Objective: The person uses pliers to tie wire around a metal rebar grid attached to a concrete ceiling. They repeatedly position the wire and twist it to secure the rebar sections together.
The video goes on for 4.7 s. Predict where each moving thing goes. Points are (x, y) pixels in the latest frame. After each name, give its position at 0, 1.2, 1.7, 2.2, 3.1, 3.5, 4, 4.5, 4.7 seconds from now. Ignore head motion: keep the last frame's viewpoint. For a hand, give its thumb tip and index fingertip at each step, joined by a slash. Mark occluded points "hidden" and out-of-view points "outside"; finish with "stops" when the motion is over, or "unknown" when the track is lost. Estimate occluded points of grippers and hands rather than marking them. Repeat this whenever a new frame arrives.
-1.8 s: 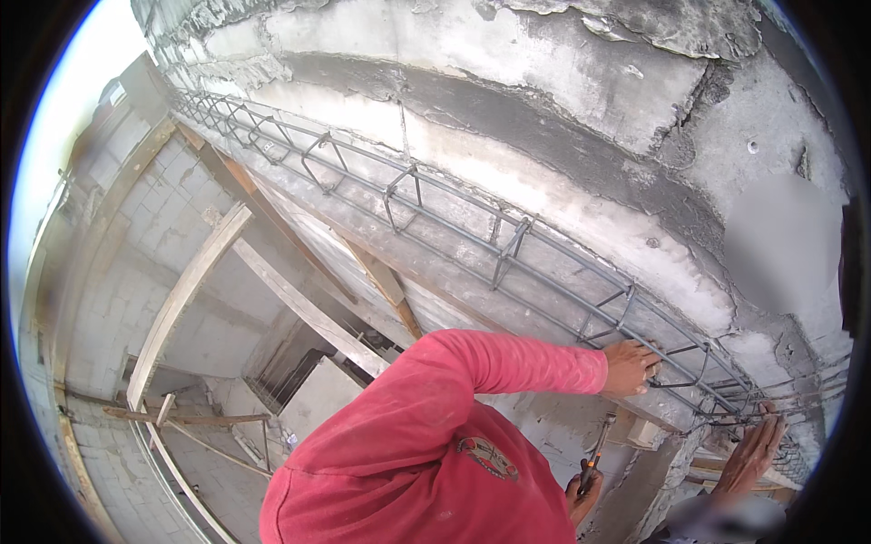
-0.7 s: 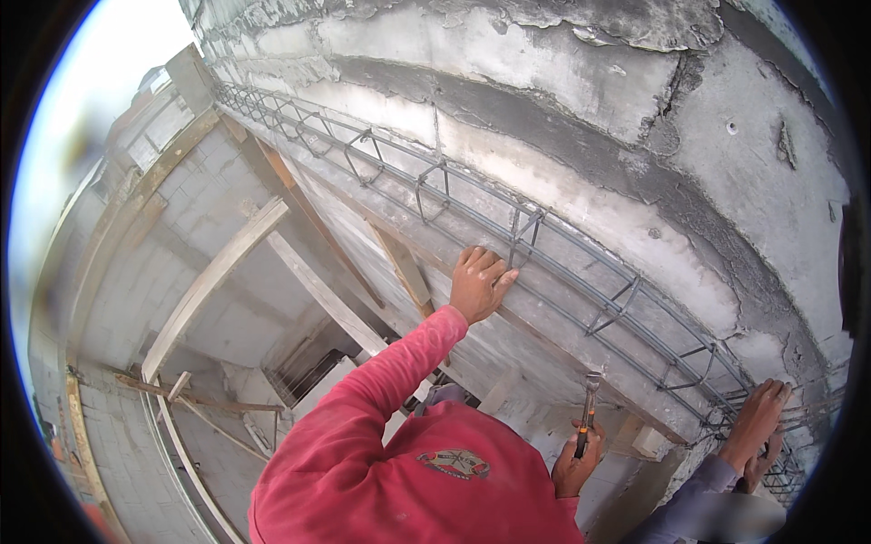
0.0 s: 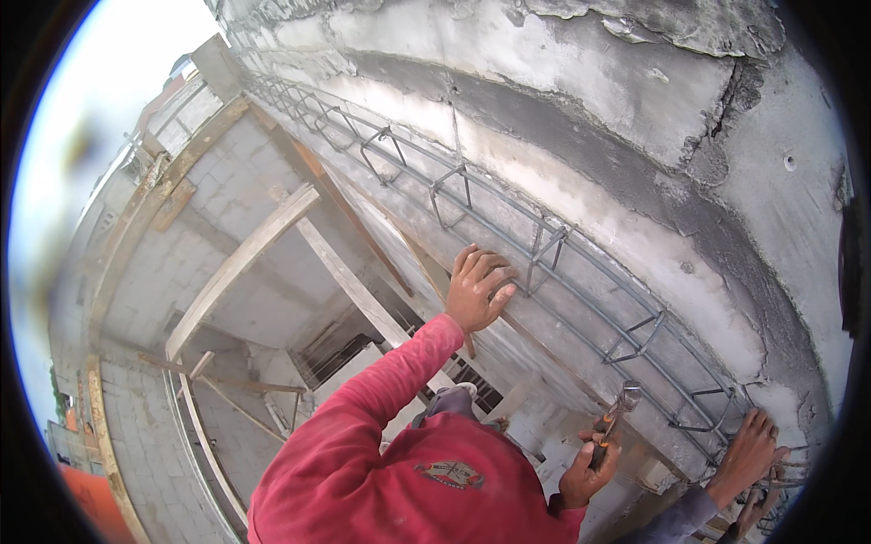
pincer pliers with black and orange handles: (608, 424) (524, 345) (508, 337) (464, 323) (504, 272) (485, 294) (555, 400) outside outside
left hand: (516, 286)/(513, 274) (502, 299)/(507, 274) (509, 335)/(520, 324) (479, 305)/(485, 314) (523, 282)/(530, 255) (505, 294)/(514, 289) (568, 433)/(558, 438) (620, 426)/(643, 415) (625, 417)/(647, 405)
right hand: (588, 444)/(595, 432) (486, 366)/(495, 363) (490, 362)/(499, 354) (465, 367)/(482, 358) outside outside (511, 424)/(551, 428) outside outside

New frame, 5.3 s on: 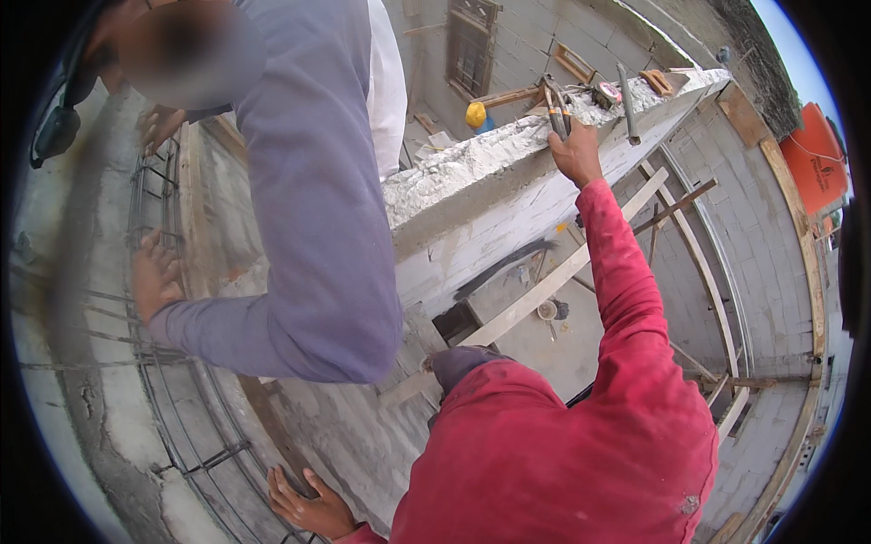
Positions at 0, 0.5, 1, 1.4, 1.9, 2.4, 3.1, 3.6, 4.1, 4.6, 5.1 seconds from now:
left hand: (304, 472)/(277, 470) (309, 468)/(282, 464) (305, 460)/(274, 455) (297, 467)/(267, 463) (293, 479)/(263, 476) (294, 485)/(265, 483) (298, 483)/(266, 483) (296, 504)/(273, 511) (306, 499)/(277, 502) (449, 337)/(421, 340) (551, 124)/(511, 103)
right hand: (551, 132)/(565, 123) (542, 121)/(557, 112) (550, 106)/(567, 101) (569, 91)/(558, 82) (566, 112)/(547, 107) (578, 118)/(562, 112) (581, 132)/(574, 118) (587, 141)/(578, 125) (582, 139)/(575, 123) (559, 148)/(558, 131) (562, 149)/(560, 130)

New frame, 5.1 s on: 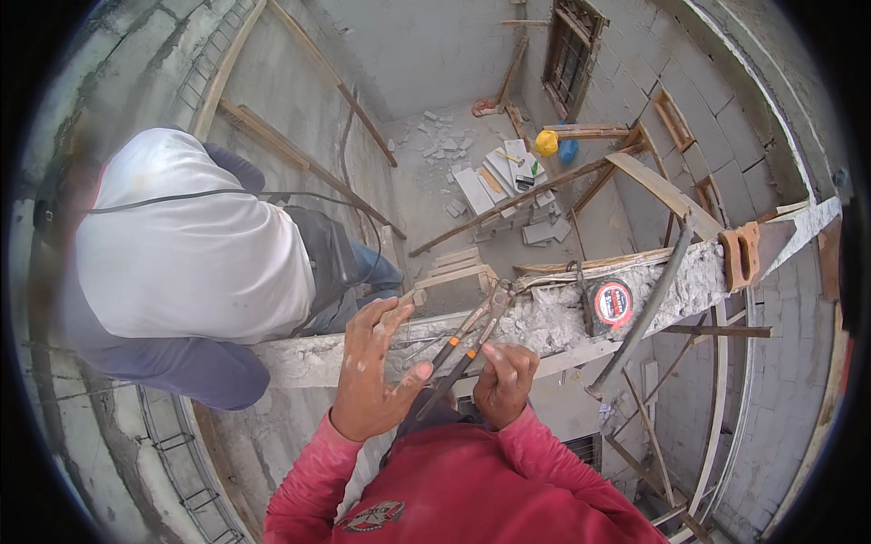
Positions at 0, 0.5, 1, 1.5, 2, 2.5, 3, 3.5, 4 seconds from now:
left hand: (432, 372)/(401, 313) (472, 377)/(455, 323) (468, 373)/(454, 323) (470, 364)/(456, 315) (458, 347)/(442, 301) (448, 362)/(444, 316) (440, 360)/(422, 303) (408, 291)/(393, 276) (482, 295)/(456, 275)
right hand: (488, 359)/(482, 349) (476, 386)/(475, 375) (471, 402)/(469, 388) (516, 416)/(522, 402) (524, 432)/(522, 422) (562, 403)/(560, 395) (582, 389)/(577, 380) (606, 390)/(599, 378) (597, 390)/(589, 381)

